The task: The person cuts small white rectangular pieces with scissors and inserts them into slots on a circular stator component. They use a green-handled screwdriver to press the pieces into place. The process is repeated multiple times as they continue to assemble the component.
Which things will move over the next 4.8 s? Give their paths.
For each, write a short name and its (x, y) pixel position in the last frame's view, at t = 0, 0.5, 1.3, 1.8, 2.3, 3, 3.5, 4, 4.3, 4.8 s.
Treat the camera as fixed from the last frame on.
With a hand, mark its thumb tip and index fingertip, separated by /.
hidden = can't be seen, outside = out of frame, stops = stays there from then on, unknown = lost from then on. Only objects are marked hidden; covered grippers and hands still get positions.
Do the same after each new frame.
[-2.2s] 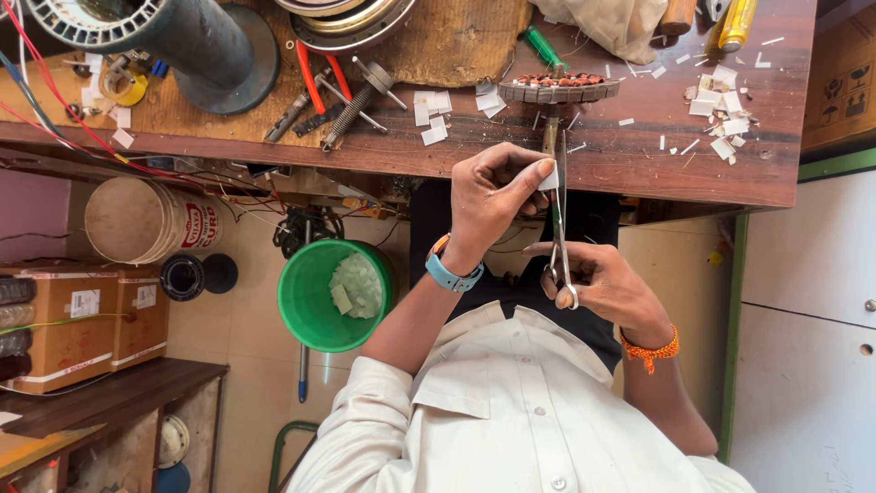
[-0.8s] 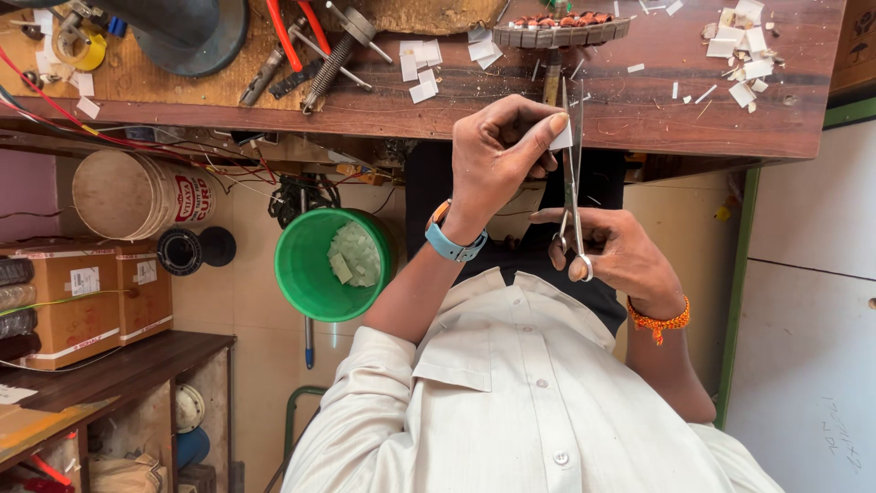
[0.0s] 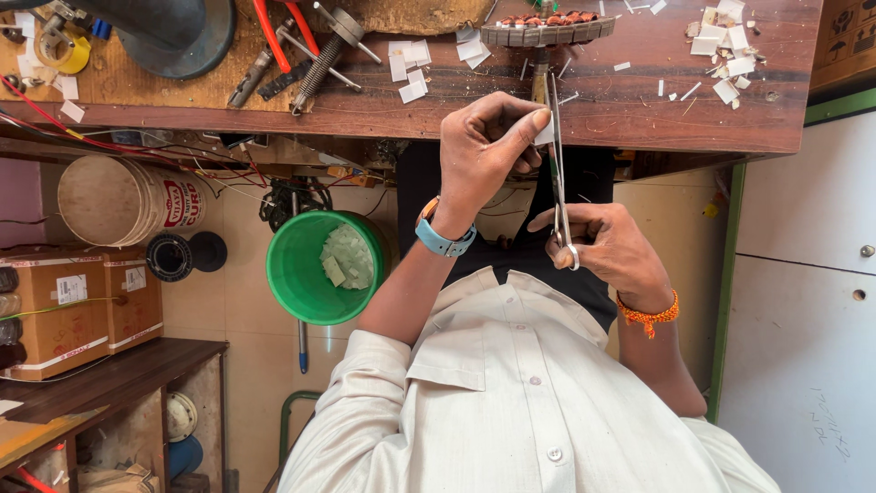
steel scissors: (558, 175) (565, 186) (567, 179) (722, 143) (729, 137) (584, 198) (586, 197) (611, 184) (679, 177) (656, 115)
small white insulation piece: (545, 131) (552, 135) (552, 138) (551, 125) (593, 173) (569, 135) (571, 140) (578, 136) (549, 188) (502, 219)
left hand: (542, 114)/(545, 115) (549, 119)/(551, 120) (550, 121)/(553, 119) (533, 122)/(537, 115) (582, 175)/(595, 153) (559, 130)/(564, 122) (564, 134)/(568, 125) (568, 133)/(575, 120) (539, 191)/(547, 173) (497, 217)/(503, 208)
right hand: (546, 258)/(540, 232) (561, 279)/(538, 227) (555, 269)/(544, 228) (616, 221)/(596, 172) (608, 169)/(626, 150) (570, 281)/(557, 238) (572, 274)/(563, 243) (586, 258)/(581, 242) (680, 197)/(661, 162) (618, 144)/(607, 120)

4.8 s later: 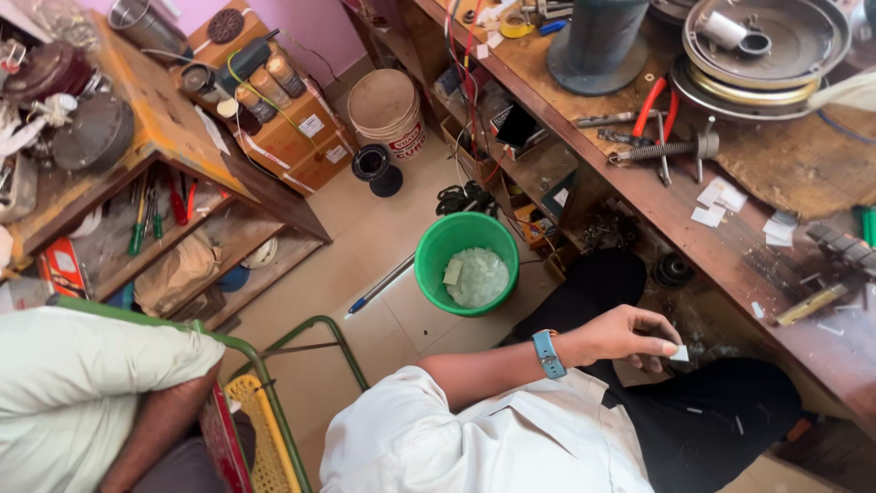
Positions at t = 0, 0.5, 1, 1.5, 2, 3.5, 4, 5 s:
small white insulation piece: (679, 353) (734, 366) (728, 380) (787, 413) (842, 427) (757, 393) (754, 378) (747, 347)
left hand: (678, 347)/(686, 347) (728, 360)/(729, 364) (725, 374)/(729, 375) (785, 404)/(784, 407) (852, 421)/(845, 423) (757, 405)/(764, 393) (749, 371)/(762, 366) (748, 340)/(741, 339)
right hand: (836, 398)/(841, 373) (744, 372)/(750, 359) (729, 386)/(733, 383) (787, 415)/(807, 419) (845, 434)/(844, 419) (756, 397)/(754, 394) (763, 378)/(774, 373) (743, 354)/(757, 350)

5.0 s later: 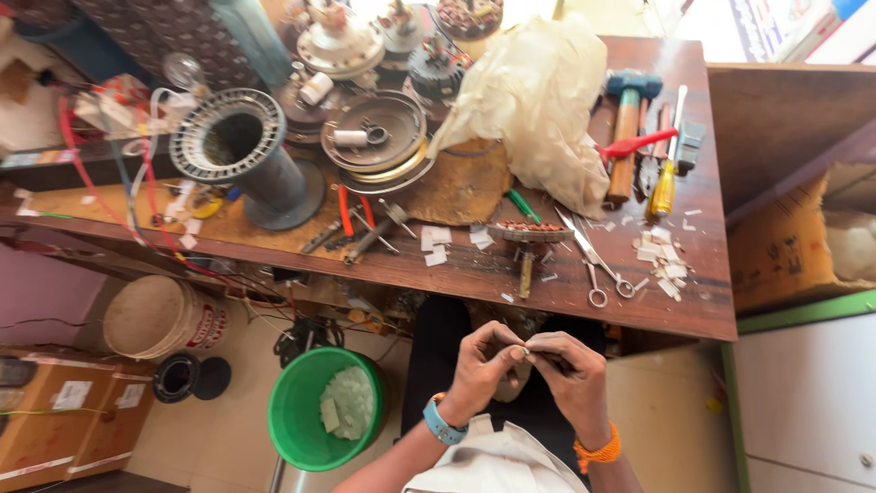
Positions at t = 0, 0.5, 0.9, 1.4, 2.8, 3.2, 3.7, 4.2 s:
small white insulation piece: (526, 351) (530, 358) (533, 365) (537, 373) (553, 358) (562, 360) (565, 351) (560, 341)
left hand: (520, 347)/(519, 347) (523, 358)/(513, 359) (530, 357)/(523, 353) (533, 384)/(534, 367) (552, 421)/(583, 444) (575, 442)/(599, 448) unknown
right hand: (528, 356)/(532, 347) (528, 356)/(530, 348) (530, 358)/(535, 346) (543, 368)/(546, 365) (555, 356)/(561, 358) (563, 354)/(569, 356) (563, 345)/(570, 344) (560, 339)/(565, 337)

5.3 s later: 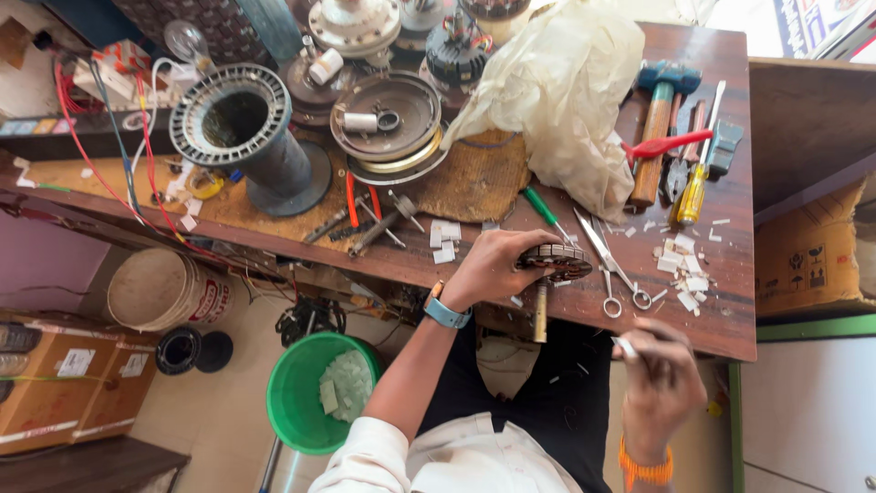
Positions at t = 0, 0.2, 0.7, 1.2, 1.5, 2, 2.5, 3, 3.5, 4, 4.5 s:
small white insulation piece: (626, 346) (587, 300) (566, 271) (582, 265) (590, 264) (587, 270) (583, 275) (579, 282) hidden hidden hidden
circular stator with copper windings and shaft: (553, 262) (551, 265) (547, 262) (567, 259) (574, 259) (575, 264) (574, 269) (581, 275) (588, 276) (578, 247) (564, 244)
left hand: (549, 270)/(558, 239) (550, 276)/(558, 245) (548, 283)/(555, 243) (564, 273)/(567, 249) (571, 273)/(579, 246) (561, 278)/(571, 255) (563, 282)/(574, 254) (563, 288)/(574, 259) (564, 291)/(573, 263) (558, 269)/(558, 251) (554, 264)/(561, 243)
right hand: (621, 343)/(630, 341) (596, 298)/(601, 294) (575, 271)/(573, 267) (587, 266)/(595, 259) (594, 264)/(602, 259) (590, 266)/(602, 267) (586, 274)/(595, 273) (591, 296)/(580, 280) (588, 299)/(578, 285) (578, 265)/(564, 254) (579, 270)/(557, 249)

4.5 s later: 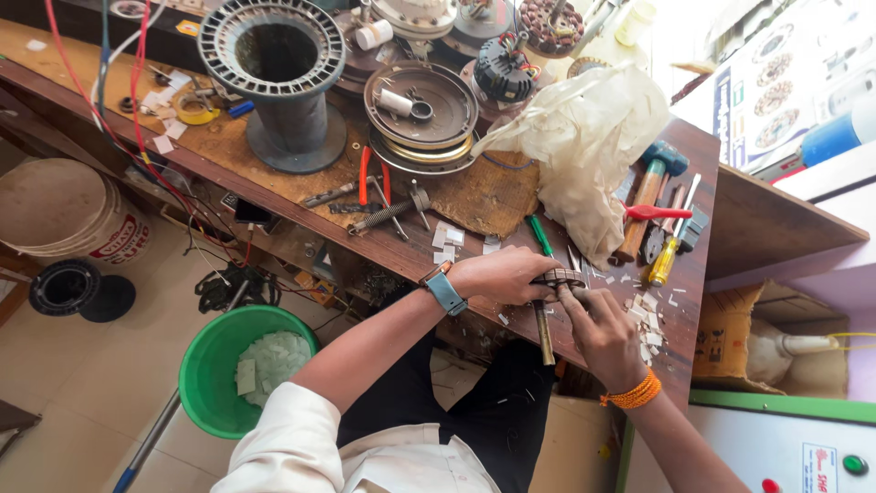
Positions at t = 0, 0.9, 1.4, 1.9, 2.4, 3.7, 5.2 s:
circular stator with copper windings and shaft: (557, 282) (553, 277) (534, 310) (542, 307) (542, 307) (534, 305) (551, 297)
green-handled screwdriver: (542, 238) (542, 238) (542, 238) (542, 238) (542, 238) (542, 238) (670, 273)
left hand: (553, 298)/(561, 280) (553, 297)/(568, 273) (519, 326)/(552, 299) (538, 319)/(555, 286) (537, 320)/(554, 290) (531, 330)/(535, 289) (529, 316)/(552, 293)
right hand: (574, 310)/(563, 286) (567, 301)/(560, 281) (538, 326)/(552, 292) (544, 318)/(563, 289) (534, 321)/(556, 293) (542, 320)/(555, 290) (648, 269)/(659, 261)

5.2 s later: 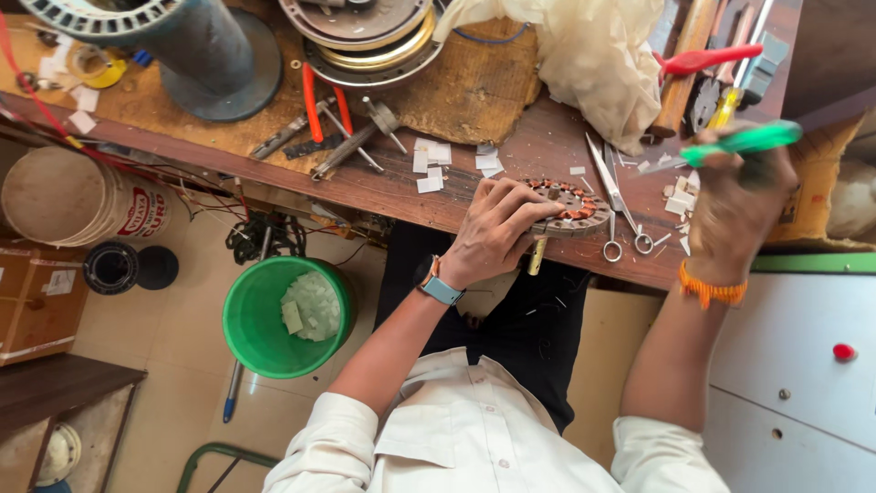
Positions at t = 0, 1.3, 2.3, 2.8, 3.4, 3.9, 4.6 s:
green-handled screwdriver: (725, 145) (629, 257) (649, 252) (698, 226) (659, 183) (646, 217) (669, 216)
left hand: (541, 232)/(563, 203) (575, 242)/(560, 208) (555, 238)/(555, 197) (562, 211)/(564, 173) (573, 215)/(593, 169) (566, 208)/(583, 170) (554, 214)/(571, 172)
right hand: (692, 147)/(709, 130) (600, 244)/(642, 242) (638, 242)/(649, 240) (704, 229)/(696, 213) (629, 178)/(639, 166) (643, 230)/(643, 194) (656, 212)/(671, 188)

